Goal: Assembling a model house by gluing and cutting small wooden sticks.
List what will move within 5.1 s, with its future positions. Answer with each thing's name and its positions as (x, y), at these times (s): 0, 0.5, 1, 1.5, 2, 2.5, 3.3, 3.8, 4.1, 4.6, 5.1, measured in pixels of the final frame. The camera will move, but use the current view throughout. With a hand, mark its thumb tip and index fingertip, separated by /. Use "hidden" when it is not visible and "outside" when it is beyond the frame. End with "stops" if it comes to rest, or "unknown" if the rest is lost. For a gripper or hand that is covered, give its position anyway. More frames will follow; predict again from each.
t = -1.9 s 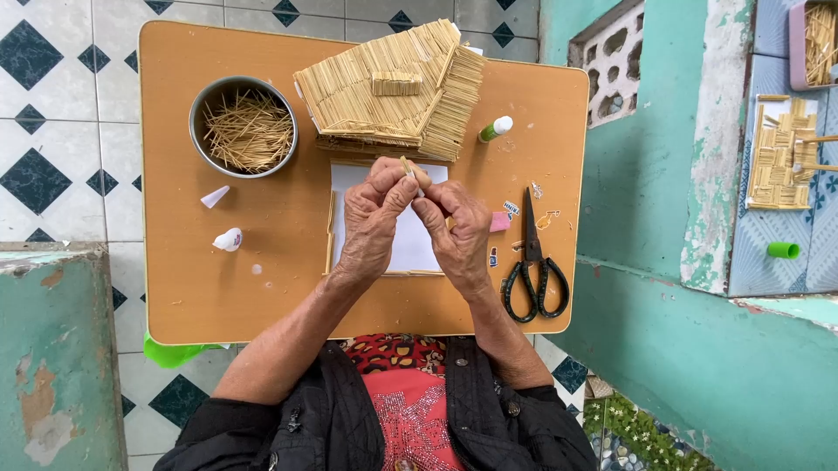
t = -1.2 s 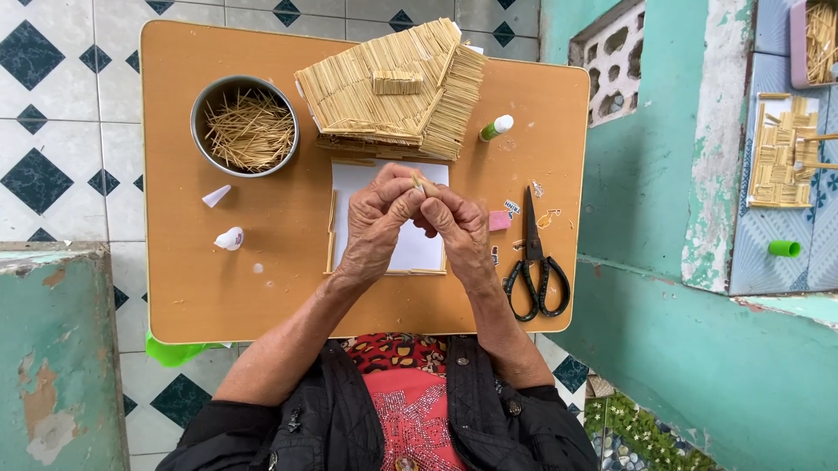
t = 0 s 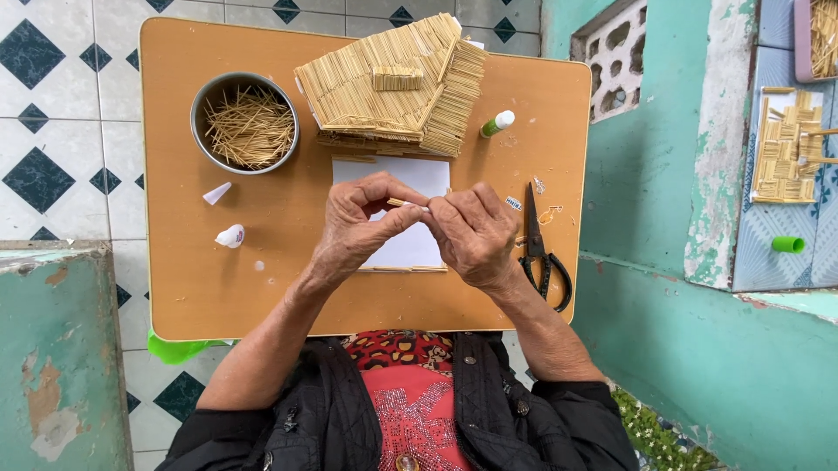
small stick bundle wrapped in white paper: (409, 205) (421, 223) (427, 214) (431, 230) (434, 231) (419, 194) (434, 187) (452, 204) (444, 189) (448, 185) (445, 181)
green and white glue stick: (498, 123) (498, 123) (498, 123) (498, 123) (498, 123) (498, 123) (498, 123) (498, 123) (498, 123) (498, 123) (525, 141)
left hand: (424, 211)/(423, 200) (421, 219)/(420, 224) (422, 216)/(420, 214) (431, 233)/(435, 230) (437, 235)/(437, 234) (421, 203)/(421, 200) (436, 192)/(437, 185) (450, 212)/(448, 204) (449, 192)/(449, 189) (449, 193)/(444, 187) (443, 192)/(439, 185)
right hand: (419, 207)/(430, 205) (421, 221)/(431, 217) (429, 219)/(432, 206) (430, 225)/(429, 225) (432, 226)/(430, 226) (447, 200)/(452, 187) (431, 195)/(426, 199) (445, 215)/(439, 214) (477, 203)/(466, 198) (474, 136)/(512, 105) (499, 148)/(523, 115)

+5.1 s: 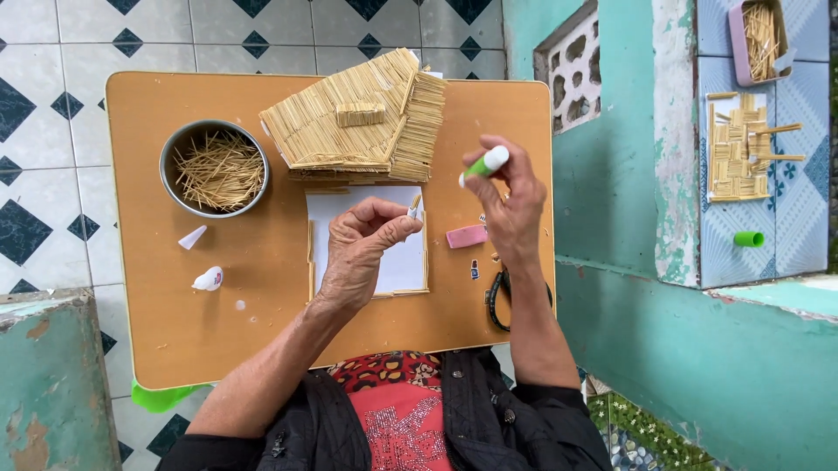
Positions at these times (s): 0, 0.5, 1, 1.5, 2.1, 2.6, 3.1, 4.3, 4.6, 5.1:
small stick bundle wrapped in white paper: (414, 208) (415, 212) (413, 217) (416, 217) (412, 225) (416, 224) (409, 213) (420, 207) stops
green and white glue stick: (484, 166) (453, 210) (446, 216) (452, 221) (438, 222) (445, 212) (459, 209) (471, 207) (473, 198) (462, 218)
left hand: (413, 219)/(409, 212) (418, 220)/(410, 213) (416, 225)/(411, 219) (417, 228)/(411, 225) (417, 227)/(409, 230) (416, 230)/(411, 227) (411, 218)/(405, 216) (416, 214)/(413, 215) (402, 210)/(407, 216) (421, 211)/(415, 209)
right hand: (461, 174)/(481, 141) (444, 218)/(455, 193) (453, 212)/(445, 207) (455, 222)/(454, 208) (446, 215)/(441, 214) (435, 226)/(439, 199) (451, 219)/(455, 196) (456, 207)/(472, 191) (465, 202)/(479, 185) (448, 226)/(464, 202)

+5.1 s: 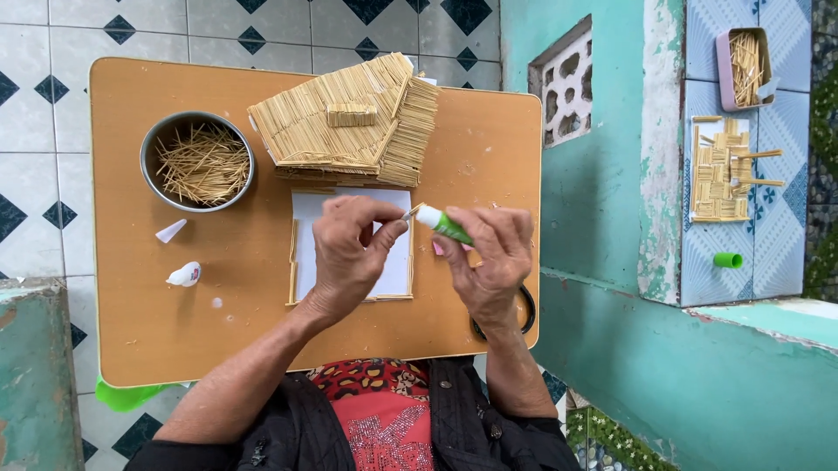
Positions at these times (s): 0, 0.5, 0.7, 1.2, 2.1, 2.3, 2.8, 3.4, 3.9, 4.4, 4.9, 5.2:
small stick bundle wrapped in white paper: (410, 213) (394, 212) (393, 212) (394, 216) (398, 214) (401, 209) (409, 212) (484, 151) (460, 107) (459, 109) (477, 112) (478, 116)
green and white glue stick: (445, 225) (490, 148) (469, 136) (466, 137) stops
black scissors: (515, 301) (515, 301) (515, 301) (515, 301) (515, 301) (512, 275) (549, 282) (579, 267) (493, 191) (474, 182) (492, 191) (488, 194)
left hand: (407, 217)/(400, 214) (396, 219)/(392, 214) (397, 219)/(393, 214) (396, 223)/(393, 218) (401, 222)/(397, 215) (402, 215)/(401, 209) (410, 220)/(406, 212) (469, 163)/(463, 169) (441, 119)/(444, 119) (436, 123)/(439, 122) (453, 124)/(455, 126) (455, 125)/(457, 130)
right hand: (433, 233)/(450, 209) (472, 147)/(490, 134) (455, 136)/(472, 122) (451, 144)/(472, 118) (495, 280)/(514, 277) (489, 315)/(513, 289) (522, 312)/(528, 284) (546, 303)/(517, 198) (496, 228)/(476, 150) (481, 211)/(466, 142) (490, 213)/(479, 146) (488, 213)/(481, 148)

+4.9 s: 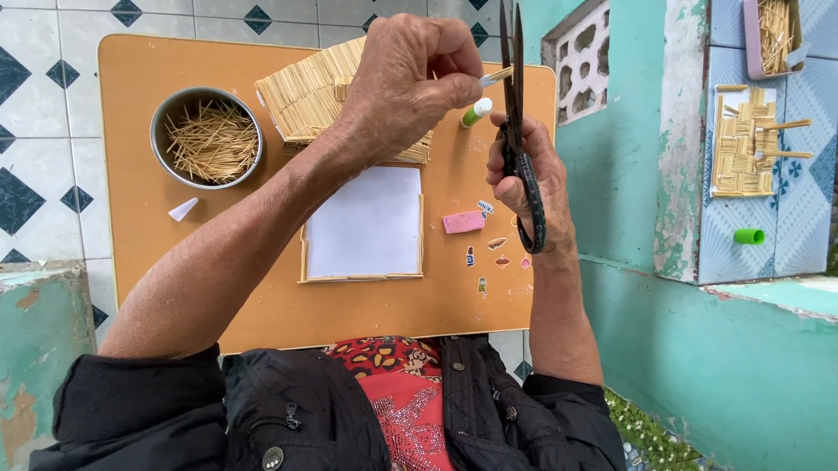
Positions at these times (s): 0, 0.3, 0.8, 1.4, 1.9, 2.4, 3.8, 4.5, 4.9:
small stick bundle wrapped in white paper: (492, 79) (494, 84) (519, 85) (541, 89) (538, 90) (547, 106) (428, 192) (420, 217) (411, 212)
black scissors: (515, 133) (511, 137) (532, 137) (575, 138) (558, 143) (577, 173) (443, 214) (414, 224) (406, 217)
left hand: (466, 92)/(469, 94) (468, 93)/(471, 98) (483, 92)/(490, 95) (505, 91)/(510, 94) (509, 99)/(515, 98) (524, 115)/(523, 111) (434, 204)/(428, 192) (438, 240)/(435, 216) (430, 234)/(424, 226)
right hand: (505, 184)/(493, 118) (502, 185)/(495, 120) (503, 161)/(507, 132) (517, 162)/(523, 143) (517, 160)/(516, 158) (549, 171)/(555, 150) (436, 204)/(462, 167) (431, 230)/(433, 182) (428, 222)/(424, 181)

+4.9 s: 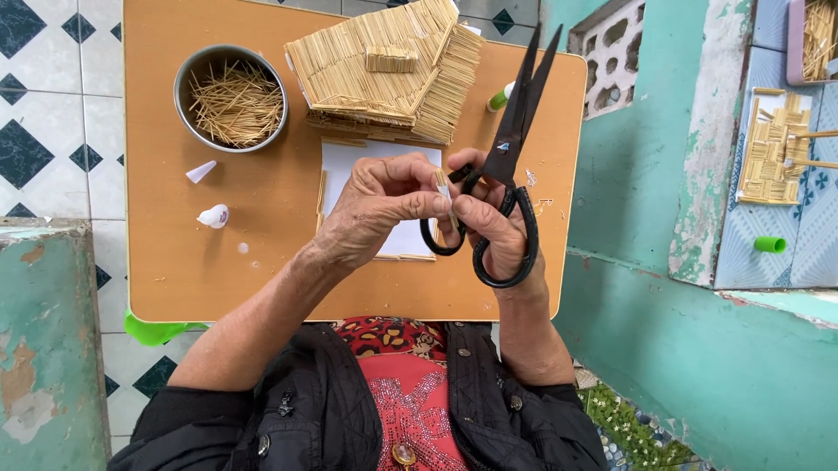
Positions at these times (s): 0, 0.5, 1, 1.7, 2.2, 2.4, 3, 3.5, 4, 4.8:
small stick bundle wrapped in white paper: (443, 187) (432, 165) (423, 176) (470, 145) (478, 104) (475, 82) (478, 58) (479, 76) (479, 82) (487, 84)
black scissors: (500, 160) (500, 204) (493, 192) (512, 130) (534, 97) (561, 92) (499, 125) (498, 125) (500, 130) (508, 134)
left hand: (463, 209)/(456, 201) (448, 174)/(438, 169) (449, 182)/(440, 172) (458, 144)/(450, 135) (471, 107)/(473, 94) (459, 81)/(461, 82) (456, 63)/(466, 65) (458, 79)/(467, 83) (461, 89)/(482, 71) (469, 89)/(490, 81)
right hand: (458, 198)/(455, 157) (439, 189)/(493, 156) (441, 178)/(481, 151) (459, 139)/(495, 94) (474, 102)/(518, 53) (498, 107)/(548, 55) (472, 179)/(482, 103) (477, 175)/(480, 102) (478, 177)/(482, 104) (478, 164)/(486, 110)

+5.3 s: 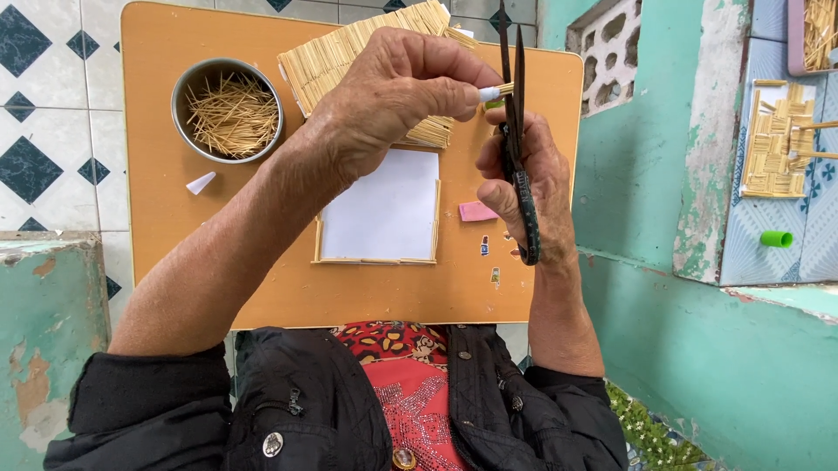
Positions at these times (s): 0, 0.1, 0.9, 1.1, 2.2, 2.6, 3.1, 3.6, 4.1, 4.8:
small stick bundle wrapped in white paper: (494, 93) (496, 92) (526, 78) (524, 81) (546, 75) (557, 81) (534, 100) (454, 184) (436, 186) (428, 191)
black scissors: (513, 144) (515, 141) (541, 134) (539, 134) (551, 132) (572, 149) (524, 228) (526, 246) (499, 193) (494, 190)
left hand: (466, 109)/(492, 94) (470, 108)/(495, 94) (502, 90)/(526, 76) (503, 86)/(526, 77) (525, 80)/(540, 73) (547, 85)/(554, 87) (502, 100)/(513, 102) (433, 186)/(442, 179) (431, 188)/(430, 181) (423, 192)/(420, 190)
right hand: (483, 188)/(490, 121) (487, 184)/(492, 120) (509, 172)/(515, 114) (507, 171)/(514, 116) (527, 145)/(524, 142) (545, 149)/(549, 146) (513, 255)/(549, 206) (530, 276)/(546, 242) (488, 214)/(516, 202) (505, 216)/(523, 210)

